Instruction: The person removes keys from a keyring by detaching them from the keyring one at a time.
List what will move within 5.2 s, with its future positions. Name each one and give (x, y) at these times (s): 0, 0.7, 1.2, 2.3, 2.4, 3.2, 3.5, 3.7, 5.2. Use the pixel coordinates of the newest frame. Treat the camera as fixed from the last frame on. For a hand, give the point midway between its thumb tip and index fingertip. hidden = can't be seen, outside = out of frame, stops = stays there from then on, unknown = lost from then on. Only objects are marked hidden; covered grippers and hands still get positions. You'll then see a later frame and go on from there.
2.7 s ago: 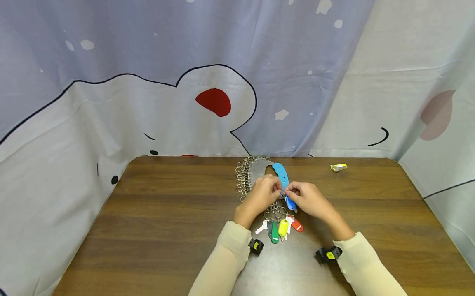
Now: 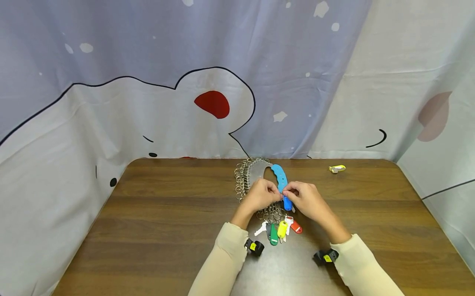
key with blue tag: (288, 204) (289, 203) (288, 203) (288, 202) (288, 202) (290, 201) (293, 198) (292, 196) (311, 179)
left hand: (275, 196) (276, 196) (276, 196) (277, 196) (277, 196) (277, 197) (278, 199) (279, 201) (270, 187)
right hand: (279, 192) (280, 191) (279, 191) (280, 190) (280, 190) (282, 188) (286, 184) (287, 183) (309, 170)

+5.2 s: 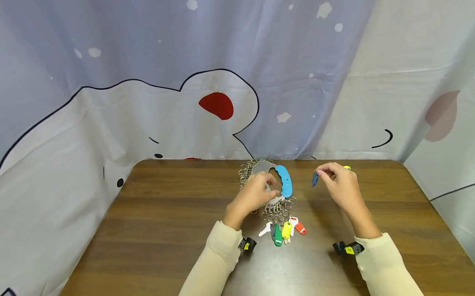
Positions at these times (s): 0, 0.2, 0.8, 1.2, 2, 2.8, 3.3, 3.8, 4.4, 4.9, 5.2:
key with blue tag: (315, 179) (324, 174) (348, 167) (356, 171) hidden hidden (350, 179) stops
key with red tag: (299, 228) (299, 228) (299, 228) (299, 228) (299, 228) (299, 228) (299, 228) (299, 228) (288, 221) (289, 217) (287, 216)
left hand: (274, 188) (270, 185) (256, 186) (255, 187) (258, 204) (261, 206) (264, 204) (265, 204) (275, 207) stops
right hand: (313, 170) (321, 165) (345, 158) (353, 163) (341, 174) (321, 177) (291, 202) (287, 214) (284, 208) (283, 204) (283, 204)

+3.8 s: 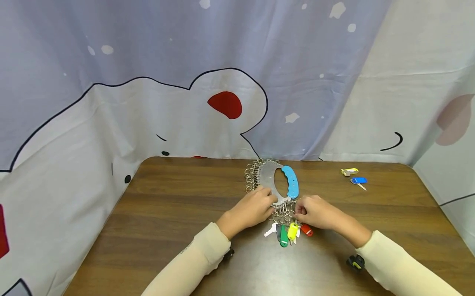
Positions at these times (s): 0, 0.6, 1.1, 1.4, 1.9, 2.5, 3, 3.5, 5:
key with red tag: (305, 229) (295, 222) (296, 218) (294, 217) (292, 215) stops
left hand: (272, 204) (281, 207) (286, 210) (284, 207) stops
right hand: (293, 214) (291, 208) (289, 204) (289, 204) (290, 201) (288, 201) (290, 198) stops

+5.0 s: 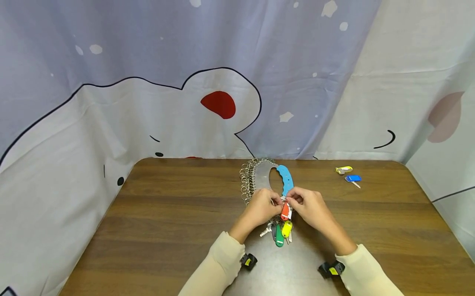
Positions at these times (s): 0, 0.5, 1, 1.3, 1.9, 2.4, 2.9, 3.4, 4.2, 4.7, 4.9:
key with red tag: (286, 212) (285, 213) (285, 214) (285, 213) (285, 214) (289, 210) (293, 200) (301, 192) (311, 187) (327, 178) (335, 176)
left hand: (278, 206) (277, 205) (277, 204) (277, 206) (277, 206) (277, 207) (281, 206) (286, 210) (288, 212) (271, 195) (264, 197)
right hand: (283, 197) (282, 198) (281, 199) (282, 199) (281, 199) (286, 196) (293, 189) (301, 184) (311, 178) (328, 169) (337, 167)

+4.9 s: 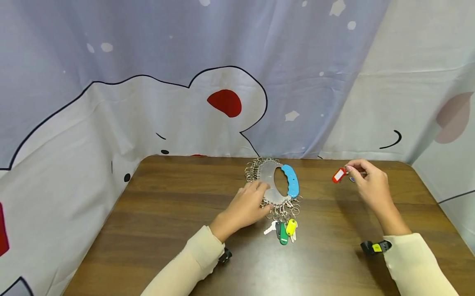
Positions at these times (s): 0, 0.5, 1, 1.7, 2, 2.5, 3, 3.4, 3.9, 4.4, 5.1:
key with red tag: (340, 175) (365, 174) (382, 177) (361, 188) stops
key with yellow tag: (292, 229) (292, 229) (292, 229) (292, 229) (292, 229) (292, 229) (292, 229) (292, 229) (300, 229) (297, 223) (294, 216)
left hand: (268, 195) (258, 199) (249, 205) (255, 211) (257, 211) (262, 208) (272, 207) (277, 208) (279, 210) (281, 210) (285, 209)
right hand: (343, 166) (368, 165) (379, 172) (352, 184) (349, 186) (332, 189) (306, 200) (291, 212) (290, 213) (289, 208) (288, 203)

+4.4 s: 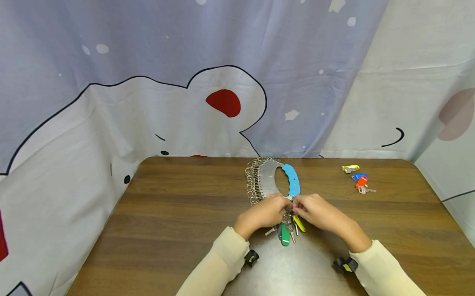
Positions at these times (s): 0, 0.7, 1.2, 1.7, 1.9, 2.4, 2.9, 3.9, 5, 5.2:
key with yellow tag: (298, 224) (295, 216) (294, 215) (293, 213) (292, 212) (290, 211) (292, 211) (296, 212) (291, 210) (291, 209)

